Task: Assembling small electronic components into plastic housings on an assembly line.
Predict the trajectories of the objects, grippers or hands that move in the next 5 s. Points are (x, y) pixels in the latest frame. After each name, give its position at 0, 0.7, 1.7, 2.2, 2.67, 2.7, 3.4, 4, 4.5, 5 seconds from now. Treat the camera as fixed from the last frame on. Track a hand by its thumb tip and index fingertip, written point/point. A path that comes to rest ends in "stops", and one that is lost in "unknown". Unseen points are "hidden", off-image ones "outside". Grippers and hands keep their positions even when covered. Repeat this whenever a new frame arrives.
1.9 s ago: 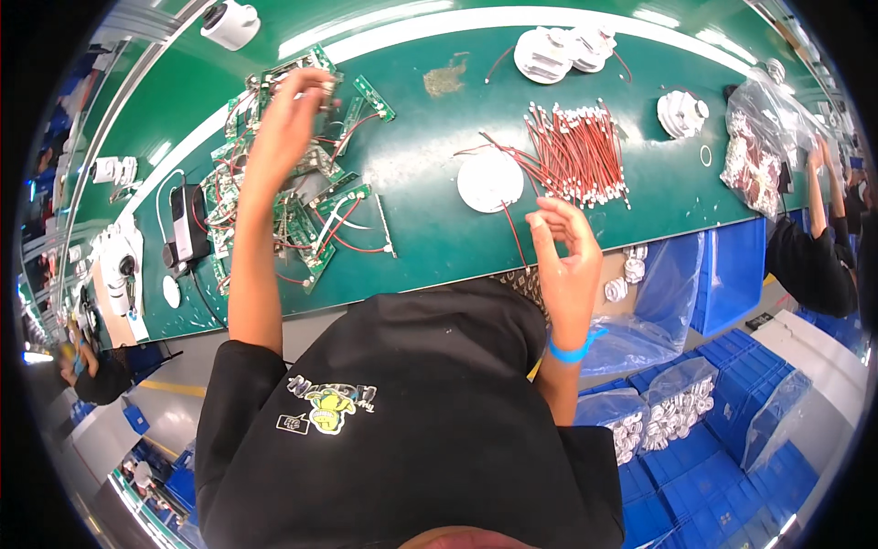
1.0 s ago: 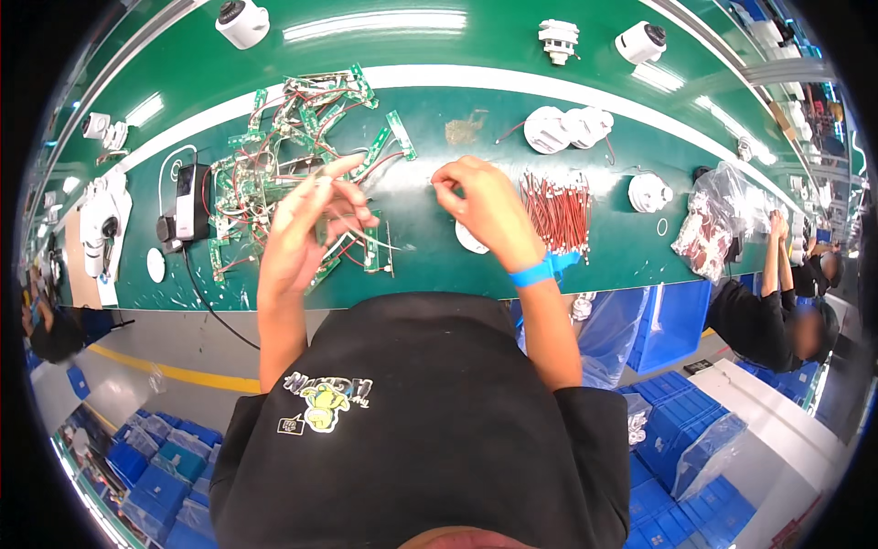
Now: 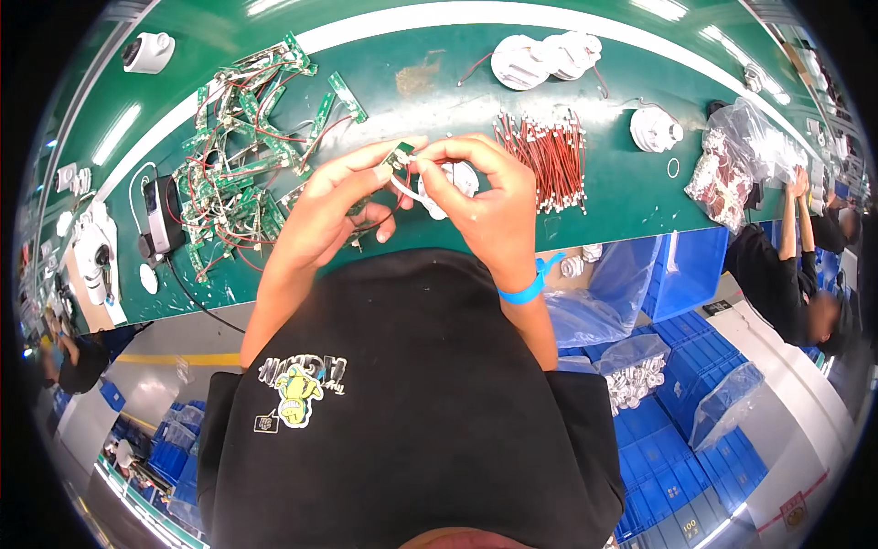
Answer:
white round plastic housing with red wires: outside outside outside outside outside outside hidden hidden (446, 48) (453, 60)
left hand: (383, 169)/(416, 149) (543, 98)/(564, 64) (212, 141)/(212, 120) (281, 6)/outside (293, 81)/(290, 59) (295, 85)/(293, 67) (410, 36)/outside (429, 106)/(492, 54) (444, 80)/(435, 27) (459, 81)/(487, 64)
right hand: (426, 167)/(427, 152) (459, 190)/(453, 176) (454, 222)/(457, 211) (451, 227)/(450, 217) (454, 210)/(454, 201) (452, 211)/(452, 205) (428, 225)/(431, 213) (437, 216)/(437, 208) stops

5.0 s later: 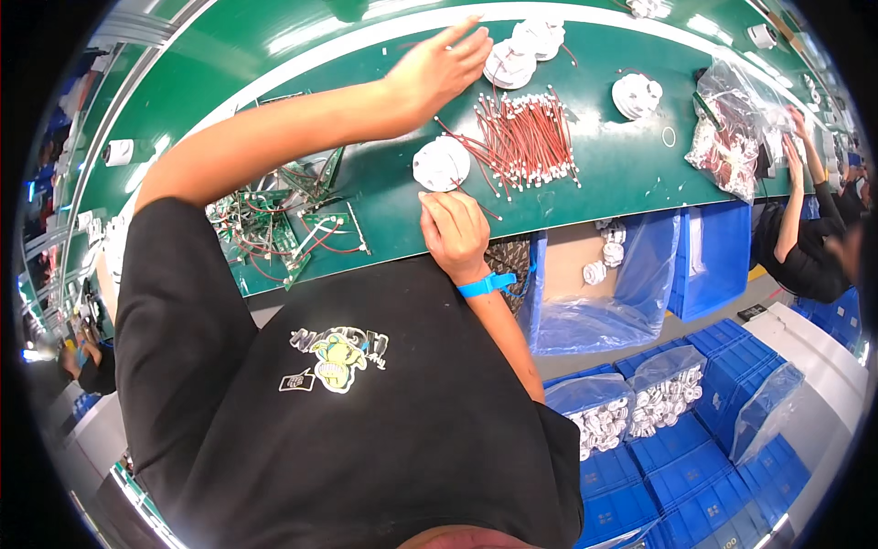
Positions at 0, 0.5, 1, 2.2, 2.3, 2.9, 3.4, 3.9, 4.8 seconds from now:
wired pair of green circuit boards: (331, 169) (341, 147) (395, 89) (358, 209) (365, 206) (375, 203) (378, 207) (375, 209) (389, 210)
left hand: (440, 77)/(464, 59) (351, 131)/(350, 118) (376, 139)/(379, 112) (364, 162)/(389, 148) (367, 163)/(391, 150) (373, 170)/(395, 155) (375, 173)/(396, 156) (373, 176)/(394, 163) (372, 167)/(409, 159)
right hand: (430, 205)/(427, 193) (430, 207)/(435, 198) (442, 194)/(447, 185) (399, 171)/(401, 165) (402, 172)/(401, 166) (398, 186)/(404, 175) (404, 182)/(406, 176) (396, 194)/(400, 180) (444, 199)/(442, 185)

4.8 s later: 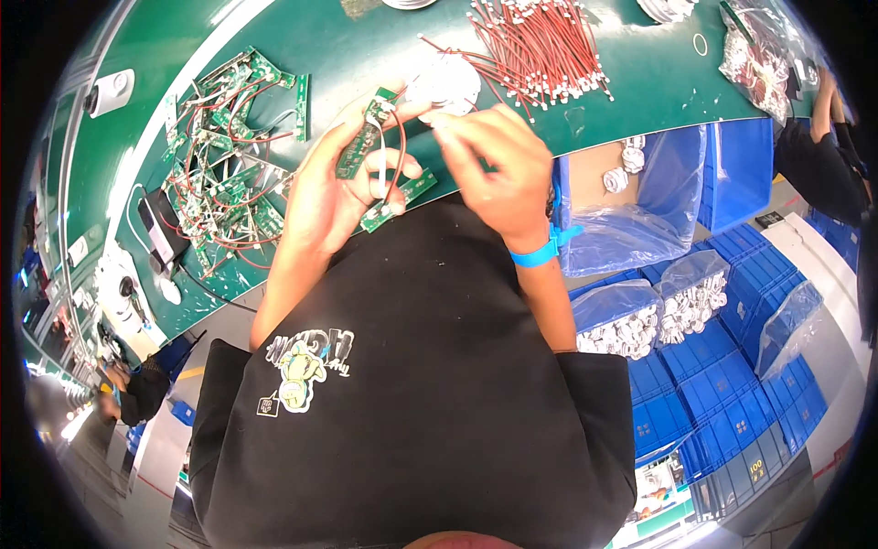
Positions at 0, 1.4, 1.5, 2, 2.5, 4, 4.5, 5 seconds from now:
white round plastic housing with red wires: (444, 85) (444, 85) (444, 85) (402, 98) (156, 36) hidden hidden hidden
white round plastic housing with red wires: hidden hidden hidden outside outside (425, 109) (426, 109) (449, 68)
wired pair of green circuit boards: (384, 161) (410, 164) (413, 164) (404, 76) (140, 31) hidden hidden hidden
left hand: (349, 113)/(394, 90) (375, 137)/(393, 100) (377, 136)/(395, 99) (422, 130)/(383, 45) (167, 26)/(143, 27) (417, 147)/(397, 73) (416, 144)/(393, 76) (269, 100)/(256, 60)
right hand: (452, 131)/(447, 115) (412, 137)/(417, 132) (414, 137)/(419, 132) (441, 103)/(428, 83) (425, 47)/(431, 38) (450, 123)/(448, 117) (433, 124)/(426, 126) (465, 82)/(491, 50)

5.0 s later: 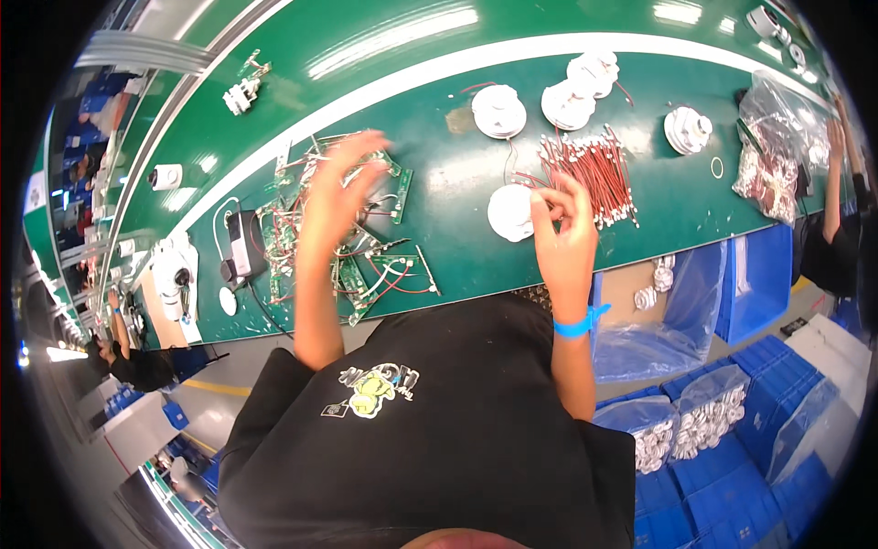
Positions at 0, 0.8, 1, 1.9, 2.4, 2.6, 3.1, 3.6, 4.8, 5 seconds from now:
wired pair of green circuit boards: hidden (308, 171) (275, 197) (472, 228) (468, 234) (472, 233) (479, 223) (494, 244) (458, 230) (461, 230)
left hand: (382, 178)/(378, 143) (303, 144)/(306, 127) (262, 180)/(258, 152) (465, 200)/(474, 176) (468, 206)/(477, 187) (472, 200)/(480, 179) (480, 204)/(484, 171) (488, 206)/(496, 182) (451, 195)/(463, 184) (457, 194)/(467, 184)
right hand: (530, 202)/(551, 178) (561, 174)/(552, 144) (550, 179)/(544, 155) (507, 206)/(512, 193) (498, 210)/(503, 200) (500, 210)/(502, 196) (508, 211)/(510, 193) (516, 211)/(519, 199) (486, 204)/(486, 195) (492, 202)/(498, 196)

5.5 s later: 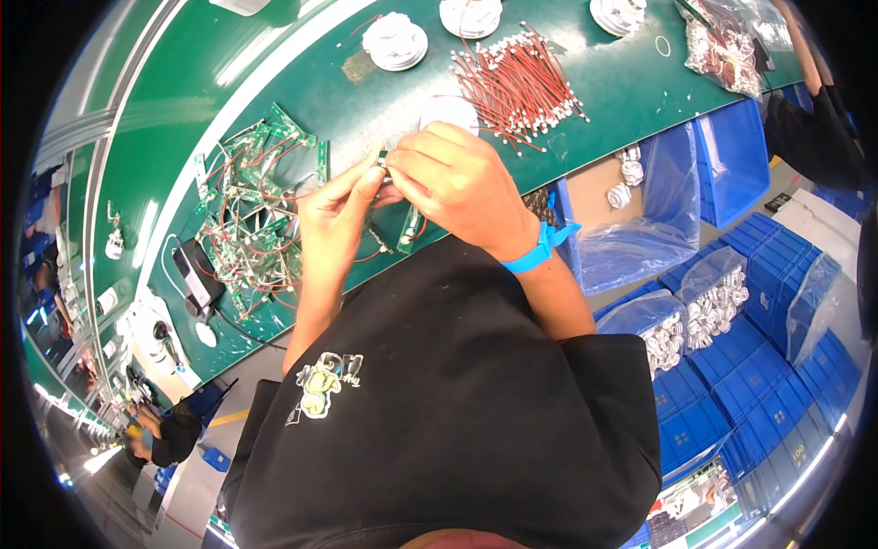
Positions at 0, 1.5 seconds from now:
left hand: (374, 173)/(378, 150) (369, 175)/(397, 147)
right hand: (403, 176)/(401, 164) (464, 181)/(462, 166)

